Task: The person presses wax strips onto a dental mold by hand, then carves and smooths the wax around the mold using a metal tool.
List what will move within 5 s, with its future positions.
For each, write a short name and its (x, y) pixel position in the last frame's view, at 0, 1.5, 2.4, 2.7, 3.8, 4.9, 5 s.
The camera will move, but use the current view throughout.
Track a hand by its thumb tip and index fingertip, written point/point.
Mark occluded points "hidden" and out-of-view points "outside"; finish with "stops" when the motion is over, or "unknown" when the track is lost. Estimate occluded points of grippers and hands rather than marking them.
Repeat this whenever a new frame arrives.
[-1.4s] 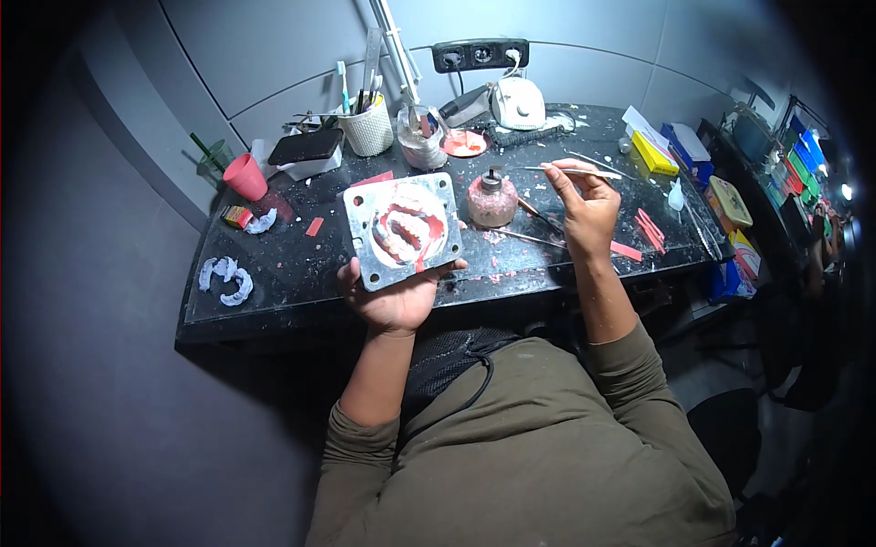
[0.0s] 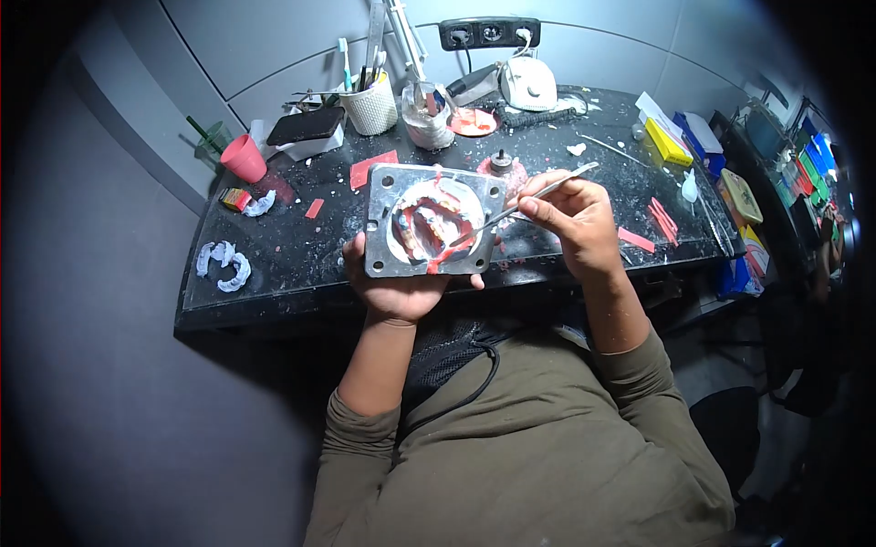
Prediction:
square metal flask with dental mold: (433, 222) (430, 219) (412, 211) (412, 211) stops
metal wax carving tool: (528, 200) (538, 204) (503, 238) (500, 243) (500, 261) (496, 273) (498, 272)
left hand: (347, 237)/(427, 182) (347, 230)/(418, 182) (339, 228)/(406, 174) (336, 230)/(405, 174) (346, 235)/(401, 181) (365, 239)/(409, 188) (365, 239)/(409, 188)
right hand: (525, 204)/(525, 198) (525, 217)/(534, 206) (490, 242)/(497, 235) (486, 251)/(495, 242) (486, 263)/(491, 254) (485, 273)/(486, 264) (485, 271)/(486, 263)

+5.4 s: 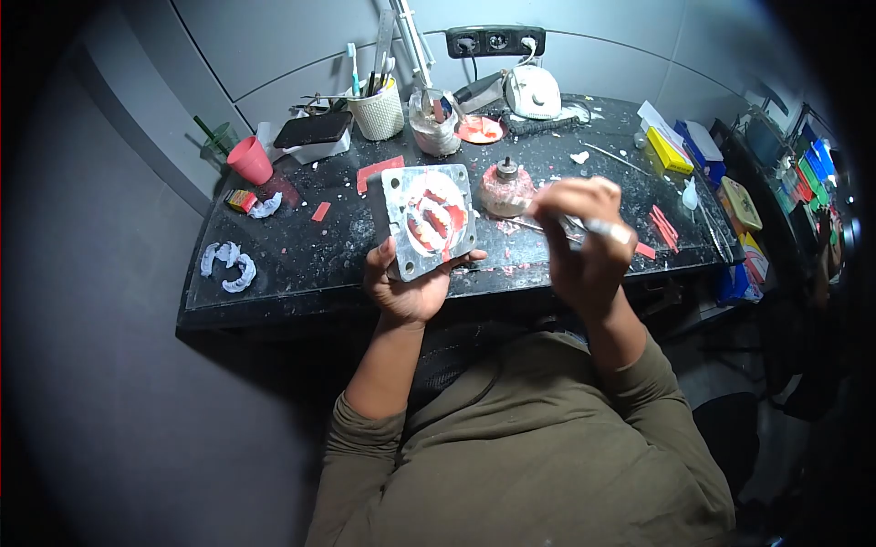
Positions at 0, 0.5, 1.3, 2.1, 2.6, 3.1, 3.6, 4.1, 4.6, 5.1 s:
metal wax carving tool: (568, 220) (570, 156) (521, 242) (504, 247) (502, 251) (568, 105) (554, 105) (570, 138) (531, 200) (507, 228)
right hand: (535, 208)/(541, 206) (555, 156)/(562, 152) (506, 241)/(511, 240) (482, 252)/(492, 250) (487, 252)/(490, 244) (554, 111)/(553, 106) (541, 108)/(541, 106) (562, 138)/(563, 136) (521, 205)/(525, 197) (493, 237)/(497, 235)

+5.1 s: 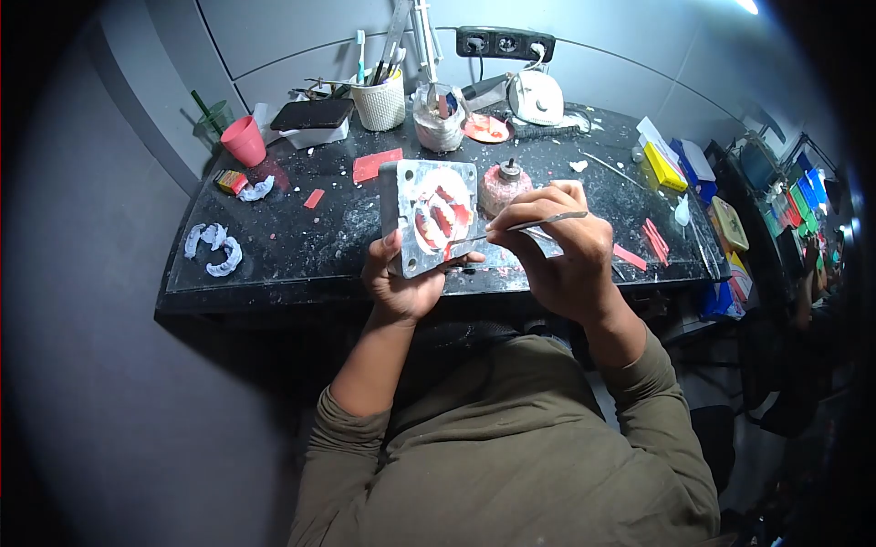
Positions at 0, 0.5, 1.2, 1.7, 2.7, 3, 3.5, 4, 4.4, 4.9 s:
metal wax carving tool: (515, 228) (517, 226) (567, 153) (568, 152) (497, 212) (502, 210) (501, 209) (498, 213) (504, 210) (514, 207)
left hand: (381, 234)/(440, 191) (375, 230)/(431, 187) (352, 198)/(442, 169) (353, 197)/(440, 168) (352, 202)/(432, 172) (353, 202)/(428, 171) (356, 202)/(434, 173) stops
right hand: (499, 236)/(505, 235) (510, 228)/(510, 226) (566, 150)/(566, 145) (571, 148)/(567, 145) (515, 202)/(508, 196) (518, 199)/(513, 195) (517, 199)/(513, 194) (514, 202)/(510, 197) (521, 200)/(517, 195) (524, 199)/(521, 195)

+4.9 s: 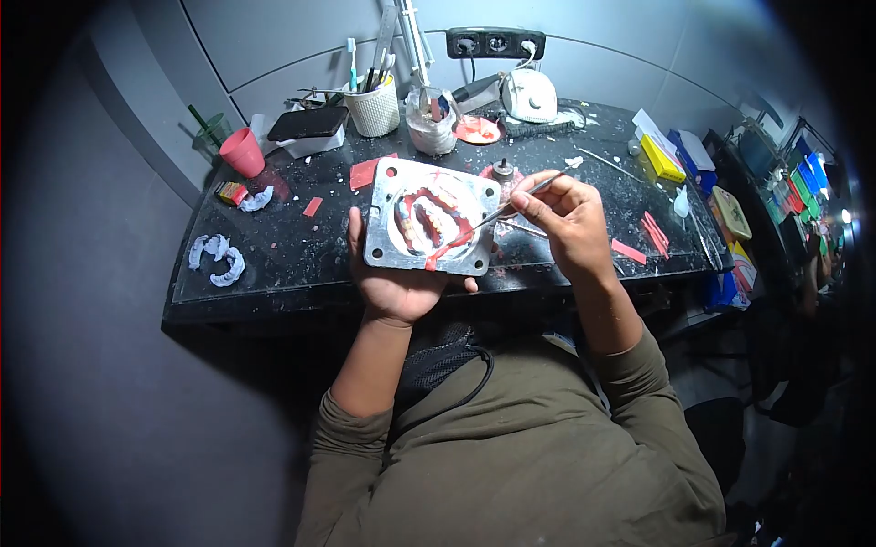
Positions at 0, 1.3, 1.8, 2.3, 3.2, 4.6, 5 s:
square metal flask with dental mold: (431, 216) (407, 207) (415, 218) (415, 218) (427, 221) (417, 218) (414, 219)
metal wax carving tool: (506, 206) (563, 160) (534, 191) (521, 210) (526, 219) (528, 209) (538, 214)
left hand: (350, 210)/(427, 178) (338, 218)/(415, 174) (390, 242)/(415, 185) (390, 241)/(416, 187) (442, 255)/(400, 173) (386, 233)/(416, 187) (377, 229)/(413, 187)
right hand: (516, 198)/(513, 194) (566, 159)/(564, 154) (541, 192)/(541, 183) (519, 214)/(520, 202) (512, 219)/(518, 216) (518, 214)/(520, 204) (529, 211)/(539, 203)

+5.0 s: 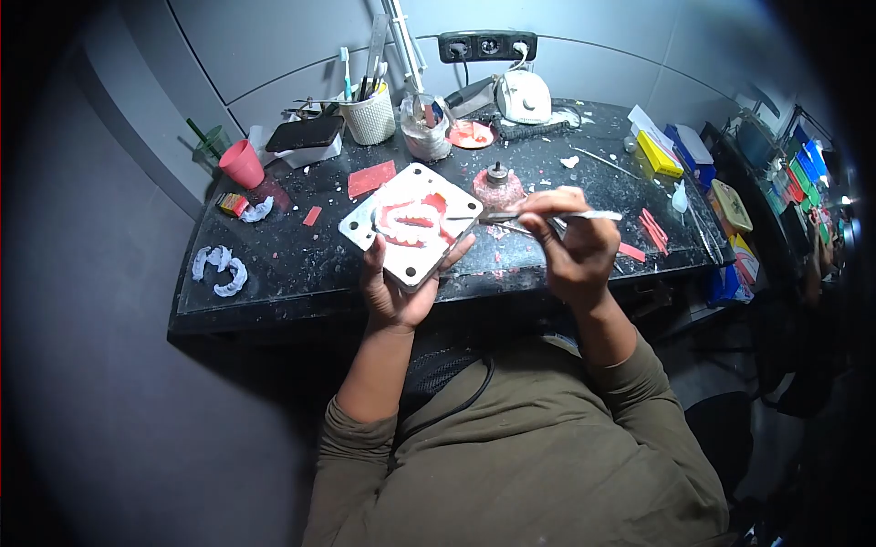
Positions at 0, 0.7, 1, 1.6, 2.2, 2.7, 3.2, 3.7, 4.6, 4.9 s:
square metal flask with dental mold: (409, 226) (394, 222) (393, 218) (410, 231) (424, 239) stops
metal wax carving tool: (531, 216) (561, 162) (560, 162) (560, 175) (516, 226) (517, 234) (531, 230) (532, 222) (533, 222) (526, 220)
left hand: (372, 236)/(408, 194) (311, 237)/(387, 181) (337, 242)/(384, 189) (341, 224)/(397, 191) (359, 233)/(404, 202) (360, 233)/(405, 203) unknown
right hand: (522, 214)/(531, 205) (555, 162)/(556, 157) (555, 161)/(555, 158) (555, 176)/(556, 170) (512, 227)/(521, 221) (513, 234)/(515, 230) (520, 229)/(523, 223) (521, 221)/(525, 214) stops

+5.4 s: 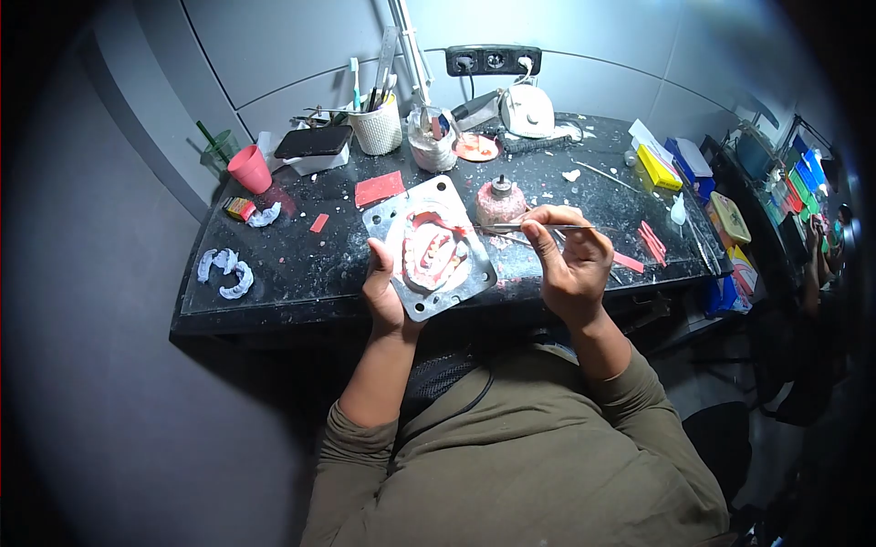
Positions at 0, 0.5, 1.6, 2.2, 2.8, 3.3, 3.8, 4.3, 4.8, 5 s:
metal wax carving tool: (539, 226) (540, 224) (543, 223) (543, 222) (544, 221) (545, 220) (543, 202) (537, 206) stops
right hand: (526, 227)/(530, 222) (528, 226)/(534, 218) (531, 225)/(537, 218) (532, 223)/(539, 216) (531, 224)/(540, 216) (532, 224)/(540, 217) (544, 198)/(541, 195) stops

